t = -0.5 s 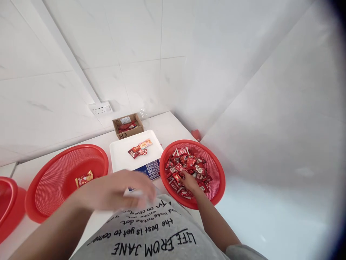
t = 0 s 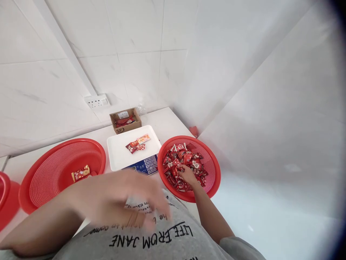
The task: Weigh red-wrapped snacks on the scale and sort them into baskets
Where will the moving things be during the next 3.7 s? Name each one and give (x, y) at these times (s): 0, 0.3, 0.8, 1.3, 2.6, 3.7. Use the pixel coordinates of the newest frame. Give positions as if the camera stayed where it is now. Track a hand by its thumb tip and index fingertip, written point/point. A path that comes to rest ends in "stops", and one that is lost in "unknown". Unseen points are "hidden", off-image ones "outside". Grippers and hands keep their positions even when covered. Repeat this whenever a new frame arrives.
small red packet with gold lettering: hidden (169, 165) (148, 169) (133, 167) (120, 139) (120, 139)
red packet with white emblem: hidden hidden (163, 168) (152, 167) (130, 157) (130, 157)
left hand: (139, 180)/(142, 175) (162, 167)/(164, 166) (156, 165)/(158, 165) (145, 166)/(146, 167) (157, 182)/(158, 163) (134, 155)/(135, 146)
right hand: (179, 172)/(177, 168) (173, 167)/(173, 163) (163, 159)/(161, 153) (154, 160)/(158, 150) (150, 175)/(151, 167) (176, 175)/(172, 170)

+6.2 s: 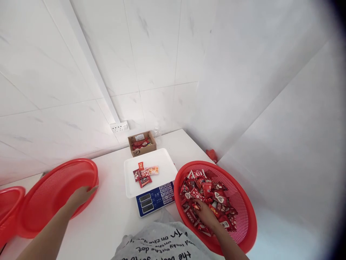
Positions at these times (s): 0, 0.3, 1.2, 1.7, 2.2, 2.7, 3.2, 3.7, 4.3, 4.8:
red plastic basket: (58, 196) (80, 191) stops
orange and white snack packet: (153, 170) (153, 170) (153, 170) (153, 170) (154, 175) (122, 178) (100, 180) stops
small red candy packet: hidden hidden hidden hidden hidden hidden hidden (170, 193) (146, 170) (146, 170)
red 520 snack packet: hidden hidden hidden hidden hidden hidden (198, 193) (182, 200) (181, 203) (170, 212)
left hand: (97, 183)/(89, 191) (134, 174)/(131, 165) (123, 167)/(123, 163) (124, 171)/(119, 164) (152, 176)/(152, 171) (120, 169)/(123, 165) (134, 184)/(133, 178) (174, 197)/(178, 197) (161, 188)/(164, 192) (172, 199)/(170, 210)
right hand: (196, 208)/(192, 200) (196, 209)/(191, 201) (196, 209)/(191, 201) (196, 208)/(191, 201) (196, 208)/(192, 201) (195, 208)/(191, 200) (193, 193)/(191, 184) (174, 201)/(174, 187) (176, 210)/(175, 187) (175, 207)/(165, 199)

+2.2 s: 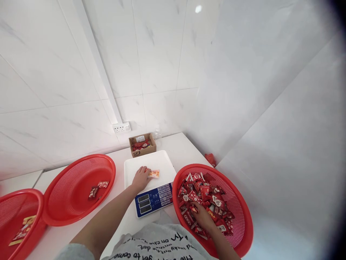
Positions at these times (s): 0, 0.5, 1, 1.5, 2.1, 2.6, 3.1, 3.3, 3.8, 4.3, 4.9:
orange and white snack packet: (154, 174) (128, 176) (99, 179) stops
small red candy packet: hidden hidden hidden (168, 193) (146, 170) stops
red 520 snack packet: hidden hidden (196, 194) (180, 198) (180, 200) (169, 206) (179, 206) (173, 208) (154, 184) (140, 178) (140, 179)
left hand: (151, 177)/(151, 172) (120, 168)/(123, 164) (134, 183)/(133, 177) (172, 197)/(176, 198) (159, 187)/(162, 192) (171, 196)/(168, 207) (176, 208)/(170, 219) (169, 206)/(164, 220) (151, 186)/(148, 194) (137, 178)/(134, 183) (144, 192)/(143, 195)
right hand: (193, 211)/(189, 204) (193, 211)/(189, 203) (190, 195)/(189, 186) (172, 200)/(172, 187) (174, 208)/(173, 187) (173, 204)/(163, 197) (182, 197)/(185, 211) (184, 196)/(181, 203) (200, 202)/(199, 194) (197, 215)/(196, 200) (205, 213)/(201, 197)

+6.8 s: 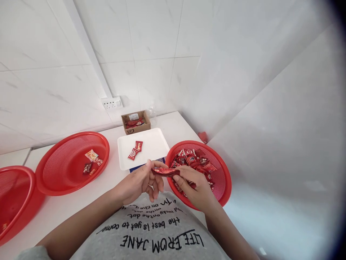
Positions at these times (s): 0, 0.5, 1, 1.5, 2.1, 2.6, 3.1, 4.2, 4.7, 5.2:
red packet with pale yellow label: hidden (158, 170) (154, 151) stops
maroon snack packet: hidden hidden (167, 169) (148, 165) (143, 155) stops
red packet with gold picture: hidden hidden hidden hidden hidden hidden (168, 167) (175, 174) hidden hidden
left hand: (153, 161)/(166, 172) (156, 169)/(156, 168) (163, 174)/(165, 164) (154, 167)/(153, 167) (140, 147)/(137, 144) (140, 144)/(142, 138) (170, 177)/(176, 155) (171, 176)/(172, 164) (153, 188)/(158, 180) (155, 187)/(158, 180)
right hand: (174, 176)/(169, 180) (178, 163)/(175, 159) (172, 165)/(171, 161) (168, 168)/(167, 165) (171, 174)/(168, 171) (171, 177)/(168, 175) (175, 168)/(170, 171) (190, 169)/(178, 164) (188, 173)/(187, 169) (188, 187)/(190, 173)

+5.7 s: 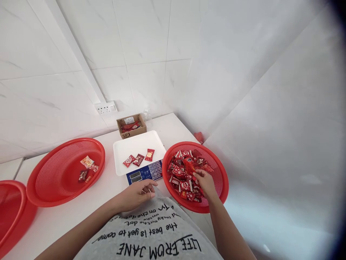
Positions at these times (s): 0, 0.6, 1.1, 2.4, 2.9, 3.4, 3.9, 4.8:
flat red sachet: (190, 167) (174, 176) (177, 192) (134, 147) stops
red and white candy packet: (184, 172) (177, 170) (169, 176) (145, 171) (155, 184) hidden hidden hidden
left hand: (154, 194)/(159, 188) (158, 169)/(162, 167) (167, 177)/(165, 168) (141, 161)/(144, 166) (158, 188)/(161, 178) (137, 173)/(138, 165) (137, 164)/(135, 155) (144, 158)/(141, 148)
right hand: (193, 172)/(193, 172) (181, 179)/(182, 178) (181, 189)/(183, 186) (166, 180)/(163, 177) (155, 189)/(151, 177) (184, 171)/(182, 166) (192, 180)/(187, 171) (192, 180)/(187, 171)

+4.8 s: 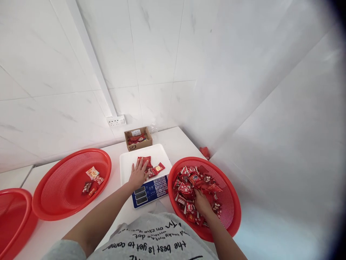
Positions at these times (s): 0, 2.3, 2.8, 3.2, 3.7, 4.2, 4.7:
red plastic basket: (14, 224) hidden hidden hidden (87, 171) stops

